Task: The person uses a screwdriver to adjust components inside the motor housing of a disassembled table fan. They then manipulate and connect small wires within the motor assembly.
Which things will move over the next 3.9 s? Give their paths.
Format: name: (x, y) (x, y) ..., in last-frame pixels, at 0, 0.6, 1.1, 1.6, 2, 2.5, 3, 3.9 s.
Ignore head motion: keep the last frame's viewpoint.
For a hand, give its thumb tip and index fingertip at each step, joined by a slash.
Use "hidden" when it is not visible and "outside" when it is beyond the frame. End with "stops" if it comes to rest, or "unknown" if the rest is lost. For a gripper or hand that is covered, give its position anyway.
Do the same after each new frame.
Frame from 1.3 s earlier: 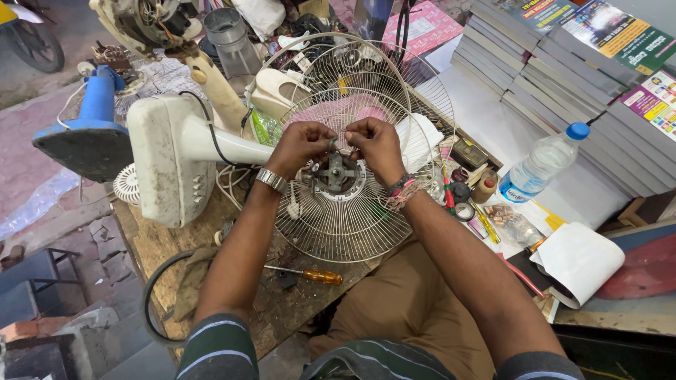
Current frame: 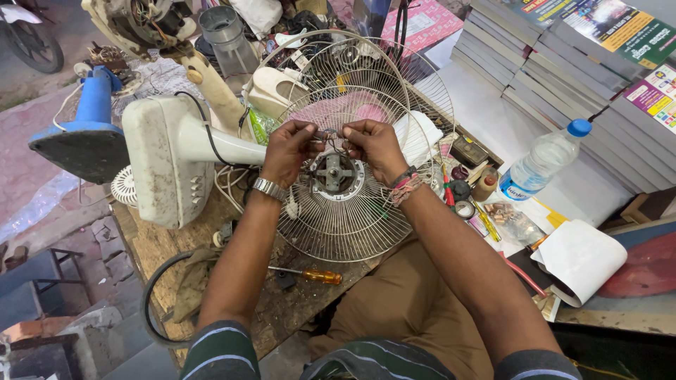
thin fan motor wires: (332, 137) (340, 138) (331, 145) (335, 142) (336, 143) (340, 139) (340, 137) (345, 142)
left hand: (312, 124)/(316, 125) (330, 131)/(335, 132) (328, 133)/(330, 138) (331, 134)/(331, 133) (335, 134)/(336, 134) (337, 128)/(338, 129) (339, 131)/(339, 132) (339, 137)/(344, 134)
right hand: (346, 129)/(343, 129) (352, 133)/(346, 130) (335, 145)/(329, 141) (342, 136)/(339, 139) (336, 141)/(335, 146) (365, 120)/(356, 132) (346, 131)/(345, 124) (351, 132)/(352, 141)

